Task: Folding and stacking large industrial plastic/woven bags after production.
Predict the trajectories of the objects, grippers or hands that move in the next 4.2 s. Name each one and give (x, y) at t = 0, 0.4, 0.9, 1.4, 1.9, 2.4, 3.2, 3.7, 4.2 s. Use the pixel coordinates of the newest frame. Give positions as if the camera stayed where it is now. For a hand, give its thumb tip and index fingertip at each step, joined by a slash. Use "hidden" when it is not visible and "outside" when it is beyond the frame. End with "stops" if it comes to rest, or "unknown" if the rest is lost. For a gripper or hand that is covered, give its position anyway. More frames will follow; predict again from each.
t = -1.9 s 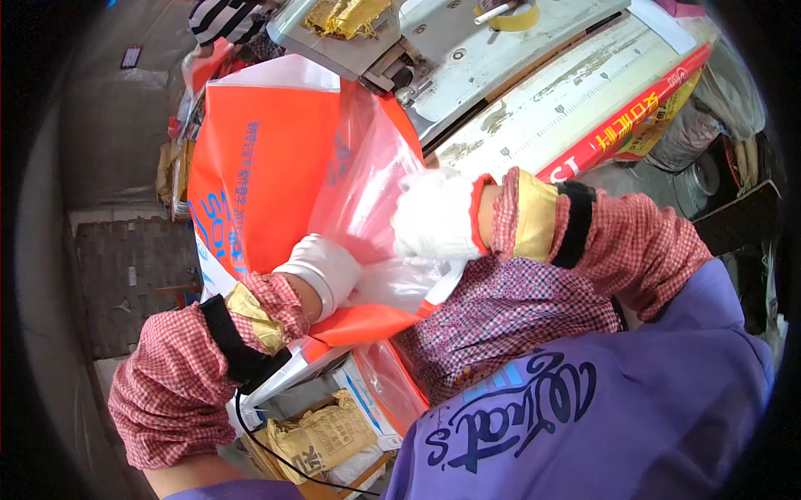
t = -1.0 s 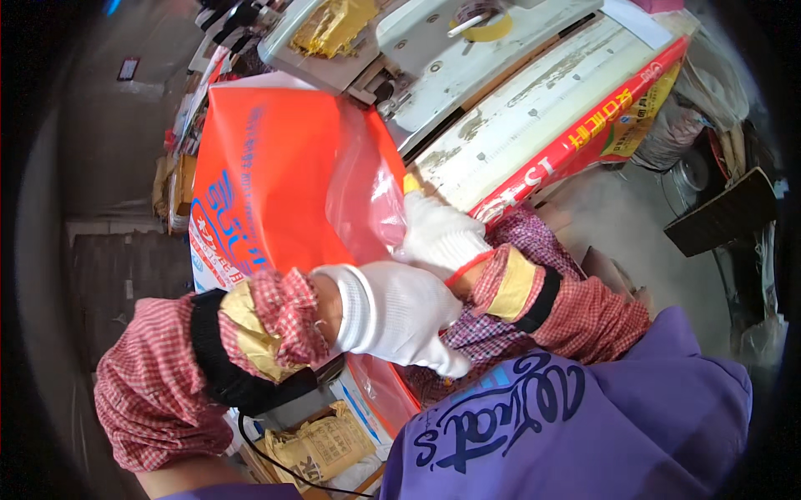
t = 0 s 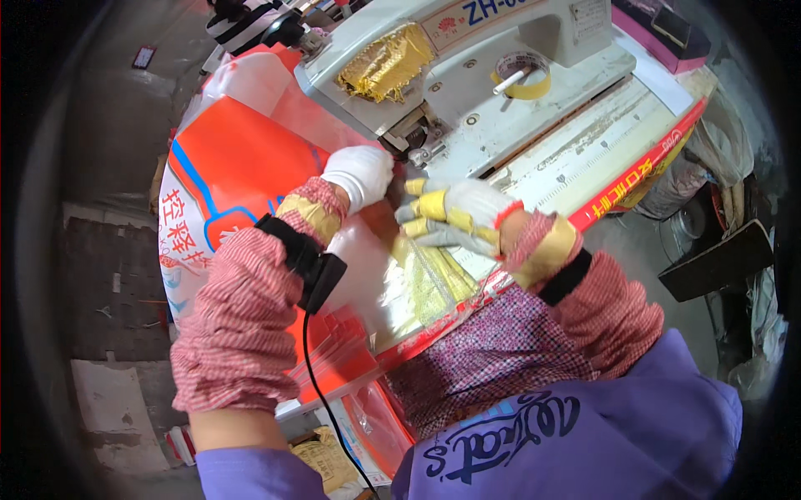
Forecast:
orange and white woven bag with clear liner: (244, 187) (223, 198) (247, 253) (257, 340) (270, 386) (289, 389) outside (320, 492) (303, 499)
left hand: (379, 179)/(378, 178) (271, 316)/(259, 304) (271, 336)/(248, 308) (247, 383)/(243, 373) (258, 430)/(263, 425) (385, 452)/(379, 440) outside (433, 479)/(441, 481) (422, 484)/(414, 491)
right hand: (422, 225)/(405, 211) (385, 221)/(377, 205) (353, 172)/(350, 157) (429, 418)/(414, 423) (343, 242)/(324, 221) (408, 260)/(370, 239) (304, 411)/(305, 402) (365, 369)/(367, 364) (368, 365)/(369, 356)

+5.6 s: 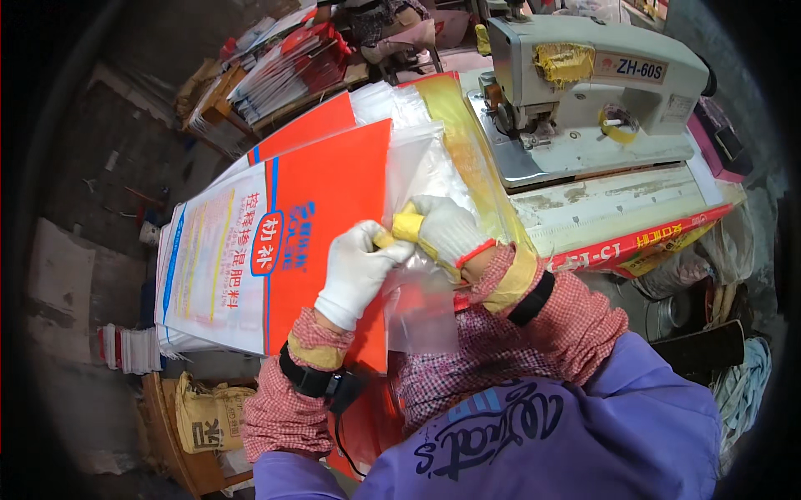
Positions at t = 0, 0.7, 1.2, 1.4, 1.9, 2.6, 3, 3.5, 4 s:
orange and white woven bag with clear liner: (275, 244) (280, 244) (280, 234) (282, 255) (292, 295) (284, 239) (341, 241) stops
left hand: (402, 242)/(390, 244) (377, 221)/(373, 222) (289, 234)/(284, 234) (379, 385)/(376, 378) (387, 145)/(392, 95) outside outside outside (385, 17)/(373, 12)
right hand: (394, 220)/(404, 226) (379, 210)/(389, 214) (363, 254)/(350, 241) (388, 168)/(387, 166) (332, 193)/(332, 179) (390, 317)/(381, 309) (457, 305)/(458, 306) (525, 219)/(528, 176) (471, 222)/(471, 214)

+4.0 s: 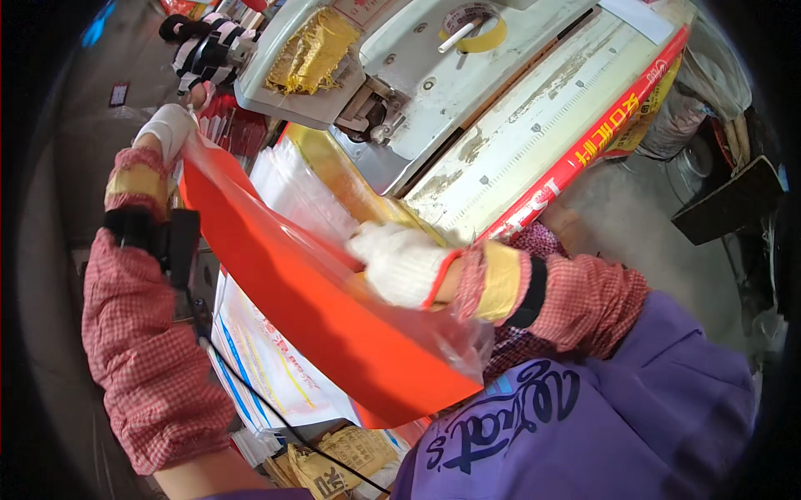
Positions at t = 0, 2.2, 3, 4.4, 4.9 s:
orange and white woven bag with clear liner: (319, 306) (279, 198) (301, 247) (257, 230) (277, 183)
left hand: (200, 131)/(193, 132) (420, 260)/(423, 233) (421, 410)/(417, 400) (337, 355)/(340, 337) (324, 339)/(288, 317)
right hand: (357, 273)/(360, 259) (379, 167)/(383, 162) (368, 197)/(390, 206) (420, 185)/(425, 171) (394, 210)/(394, 201)

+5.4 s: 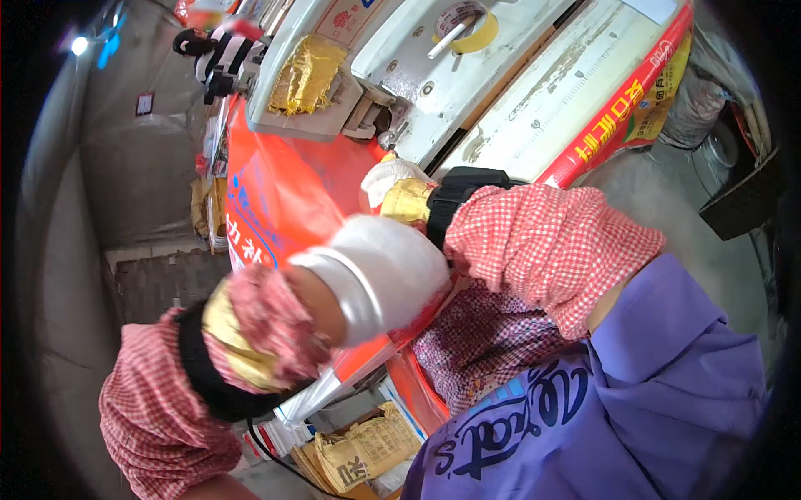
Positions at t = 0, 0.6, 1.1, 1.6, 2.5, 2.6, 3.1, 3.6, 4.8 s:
orange and white woven bag with clear liner: (288, 206) (311, 222) (246, 200) (256, 265) (293, 283) (308, 298) (327, 341) (321, 346) (324, 390)
left hand: (400, 287)/(408, 282) (455, 299)/(455, 294) (350, 158)/(353, 162) (168, 292)/(141, 283) (299, 350)/(302, 348) (296, 371)/(298, 368) (362, 433)/(371, 413) (391, 424)/(392, 420) (375, 452)/(383, 460)
right hand: (422, 176)/(409, 175) (404, 179)/(410, 179) (373, 200)/(361, 166) (337, 219)/(333, 215) (357, 306)/(342, 307) (362, 395)/(352, 393) (334, 280)/(322, 263) (390, 266)/(368, 233) (332, 285)/(324, 278)

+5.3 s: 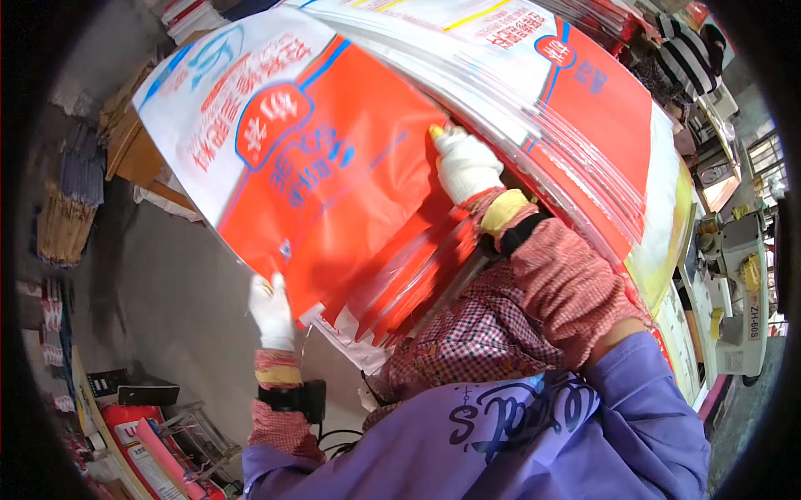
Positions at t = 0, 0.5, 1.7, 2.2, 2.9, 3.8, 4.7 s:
orange and white woven bag with clear liner: (282, 150) (346, 232) (345, 223) stops
orange and white woven bag with clear liner: (538, 62) (538, 62) (535, 54) (574, 74) (528, 61) (509, 89) (506, 96)
left hand: (275, 277)/(274, 290) (335, 321)/(332, 332) (644, 170)/(640, 159) (644, 247)/(644, 246) (661, 123)/(654, 120) (554, 343)/(552, 341) (701, 116)/(695, 110)
right hand: (436, 141)/(445, 139) (455, 184)/(460, 187) (610, 279)/(599, 260) (679, 243)/(654, 233) (645, 225)/(642, 224) (622, 218)/(615, 218) (657, 154)/(642, 135)

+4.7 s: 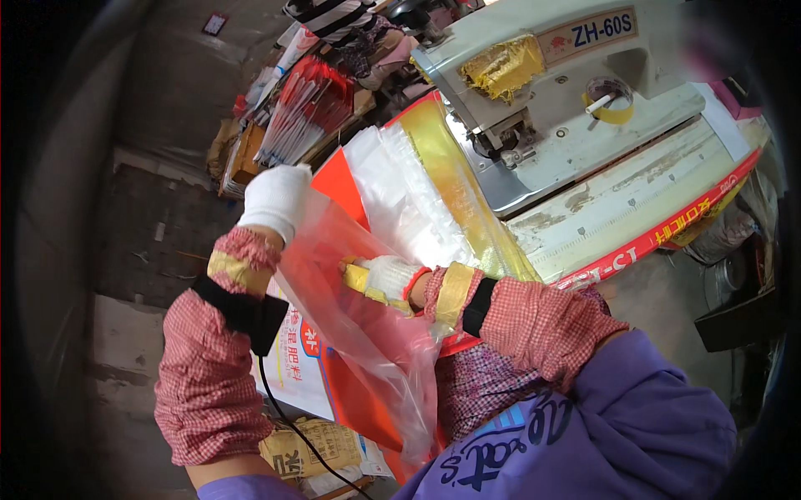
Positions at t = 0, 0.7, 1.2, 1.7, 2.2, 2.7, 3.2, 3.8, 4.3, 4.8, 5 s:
orange and white woven bag with clear liner: (325, 331) (395, 288) (382, 314) (387, 327) (471, 330) (457, 313) (405, 244) (404, 244) (422, 228) (415, 227) (410, 189)
left hand: (303, 182)/(304, 177) (348, 66)/(337, 63) (352, 71)/(342, 75) (353, 87)/(345, 83) (447, 150)/(448, 140) (452, 175)/(451, 174) (387, 80)/(390, 74) (571, 292)/(544, 253) (412, 421)/(405, 407) (519, 413)/(509, 407) (516, 353)/(494, 328)
right hand: (343, 278)/(341, 259) (493, 298)/(486, 288) (490, 276)/(485, 246) (436, 277)/(441, 272) (576, 300)/(568, 298) (591, 335)/(587, 321) (497, 189)/(496, 182) (503, 192)/(509, 191) (493, 204)/(492, 197) (493, 250)/(493, 251) (507, 203)/(512, 204)

